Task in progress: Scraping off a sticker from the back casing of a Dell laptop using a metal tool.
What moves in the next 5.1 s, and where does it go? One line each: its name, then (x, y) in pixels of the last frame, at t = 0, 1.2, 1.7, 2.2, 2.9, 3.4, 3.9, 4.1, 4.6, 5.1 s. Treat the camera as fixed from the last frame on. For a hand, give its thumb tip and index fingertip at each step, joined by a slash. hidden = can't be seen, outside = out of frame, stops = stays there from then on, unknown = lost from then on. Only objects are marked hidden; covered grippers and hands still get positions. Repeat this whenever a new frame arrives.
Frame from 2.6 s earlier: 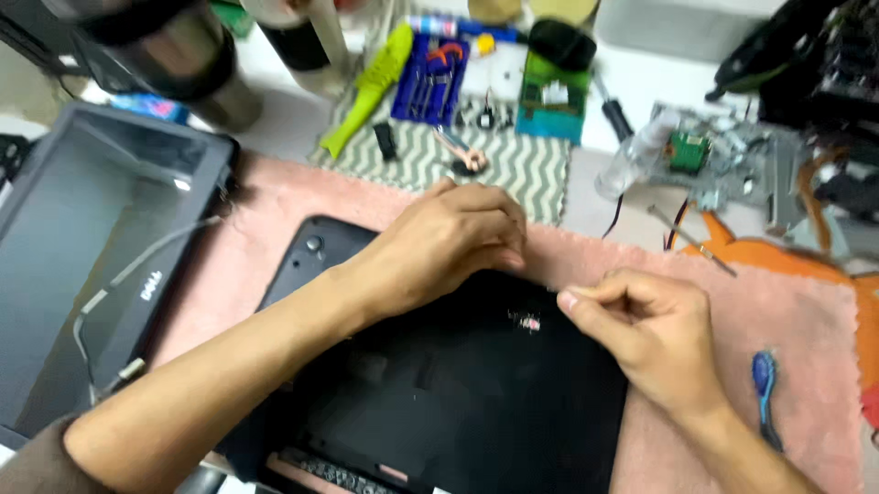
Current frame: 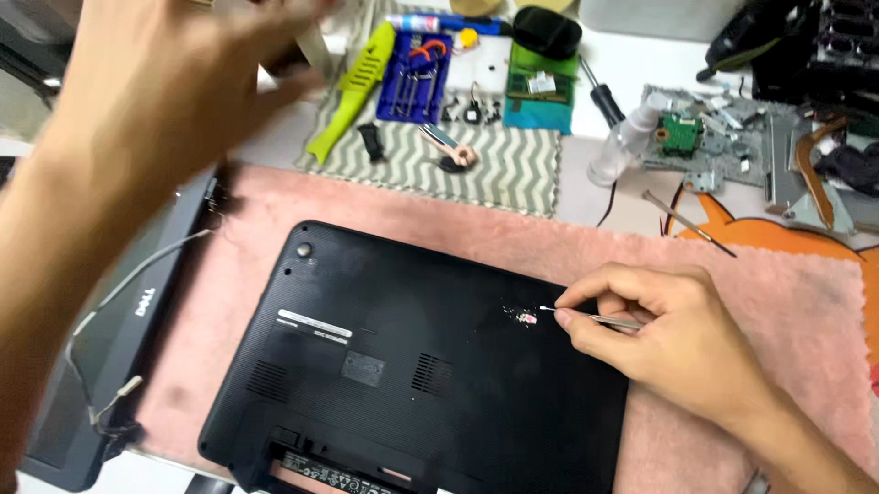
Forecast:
small silver precision screwdriver: (604, 320) (583, 334) (588, 335) (576, 336) (578, 331) (598, 325) stops
left hand: (307, 68)/(317, 2) (496, 325)/(502, 266) (503, 332)/(509, 267) stops
right hand: (568, 318)/(564, 317) (556, 322)/(556, 331) (553, 317)/(577, 344) (543, 311)/(574, 351) (544, 314)/(560, 342) (554, 310)/(574, 332) (548, 307)/(561, 330) (557, 312)/(573, 336) stops

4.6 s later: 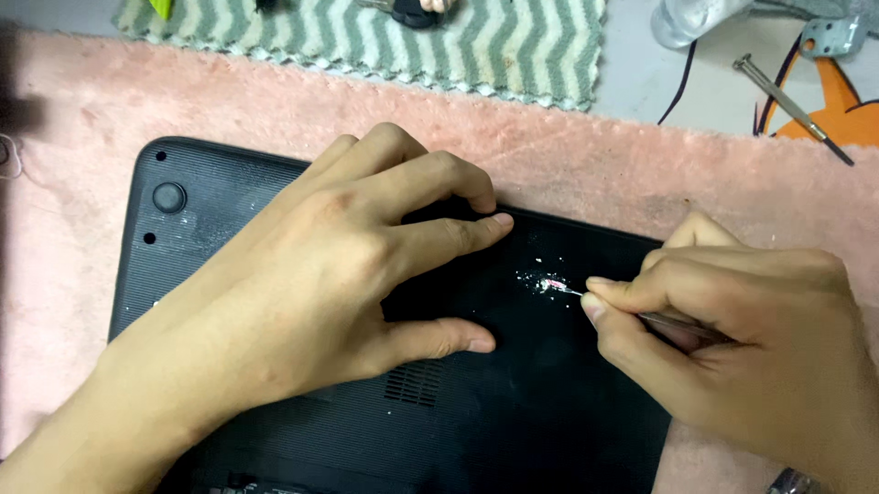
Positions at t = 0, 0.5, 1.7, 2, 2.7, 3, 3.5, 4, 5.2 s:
small silver precision screwdriver: (652, 317) (654, 312) (632, 312) (645, 315) (648, 310) (656, 308) (653, 319) (653, 314) (694, 274)
left hand: (497, 350)/(510, 221) (503, 347)/(519, 220) (504, 350)/(519, 222) (498, 355)/(515, 224) (494, 348)/(546, 220) (492, 353)/(561, 277) (498, 349)/(517, 272) (509, 351)/(531, 279) (534, 406)/(573, 287)
right hand: (590, 285)/(608, 332) (599, 284)/(615, 328) (568, 278)/(607, 332) (579, 290)/(603, 330) (581, 288)/(593, 314) (594, 290)/(608, 311) (588, 301)/(612, 327) (584, 287)/(582, 293) (630, 243)/(618, 242)

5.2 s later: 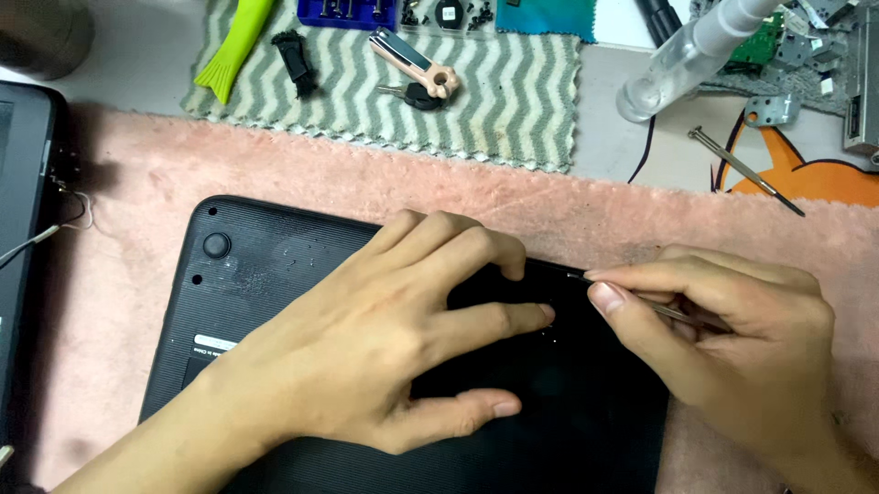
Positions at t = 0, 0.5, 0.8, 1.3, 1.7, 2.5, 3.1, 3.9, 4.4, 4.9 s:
small silver precision screwdriver: (657, 306) (686, 296) (638, 321) (624, 324) (617, 353) (604, 318) (604, 314) (612, 305) (653, 278) (647, 262)
left hand: (519, 406)/(552, 314) (512, 379)/(536, 295) (499, 359)/(509, 283) (496, 360)/(507, 284) (493, 364)/(505, 284) (489, 365)/(498, 285) (493, 365)/(503, 300) (518, 356)/(519, 325) (545, 322)/(524, 327) outside
right hand: (604, 281)/(594, 280) (639, 311)/(620, 281) (603, 311)/(576, 315) (583, 312)/(563, 314) (571, 326)/(552, 325) (557, 301)/(548, 319) (554, 296)/(551, 324) (565, 293)/(560, 315) (624, 272)/(591, 292) (637, 246)/(601, 265)

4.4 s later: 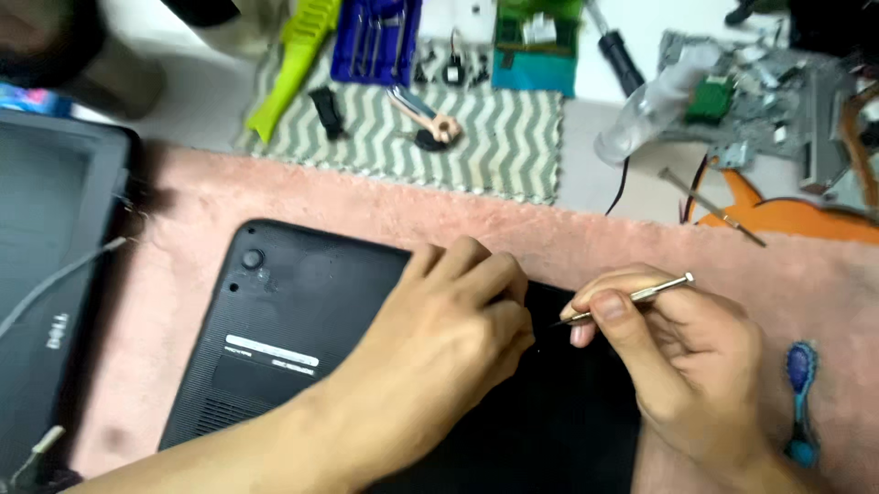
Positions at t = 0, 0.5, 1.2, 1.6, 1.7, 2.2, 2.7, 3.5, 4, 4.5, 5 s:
small silver precision screwdriver: (625, 301) (624, 288) (609, 276) (594, 309) (586, 316) (586, 324) (589, 316) (587, 310) (594, 310) (590, 327) (566, 331)
left hand: (535, 337)/(517, 342) (234, 7)/outside outside unknown
right hand: (600, 295)/(574, 313) (615, 274)/(585, 291) (596, 276)/(567, 283) (561, 306)/(550, 319) (554, 312)/(544, 318) (549, 324)/(542, 331) (553, 311)/(545, 324) (551, 306)/(547, 317) (560, 309)/(550, 320) (549, 317)/(539, 328) (536, 310)/(532, 340)

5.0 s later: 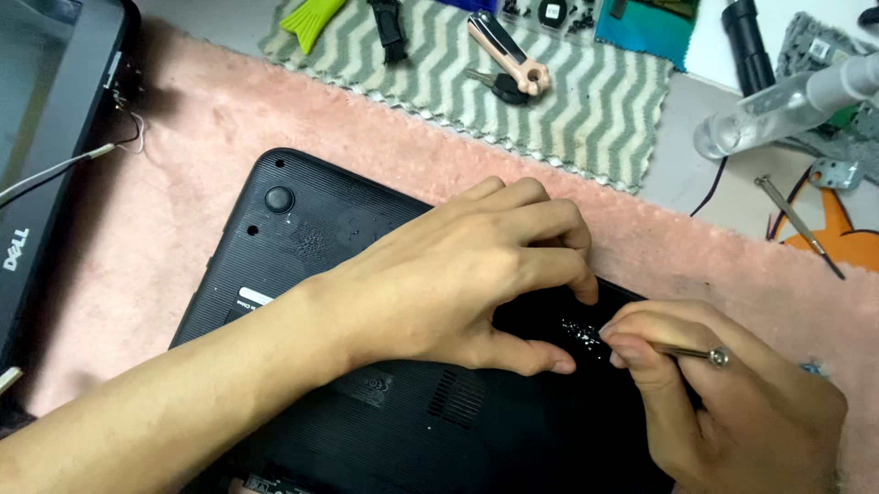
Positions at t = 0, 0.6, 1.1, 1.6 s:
small silver precision screwdriver: (666, 349) (673, 372) (709, 375) (699, 363)
left hand: (566, 375)/(584, 298) (560, 367)/(581, 297) (588, 379)/(606, 304) (654, 376)/(626, 343)
right hand: (635, 319)/(614, 348) (660, 330)/(607, 347) (697, 335)/(643, 332) (697, 317)/(644, 312)

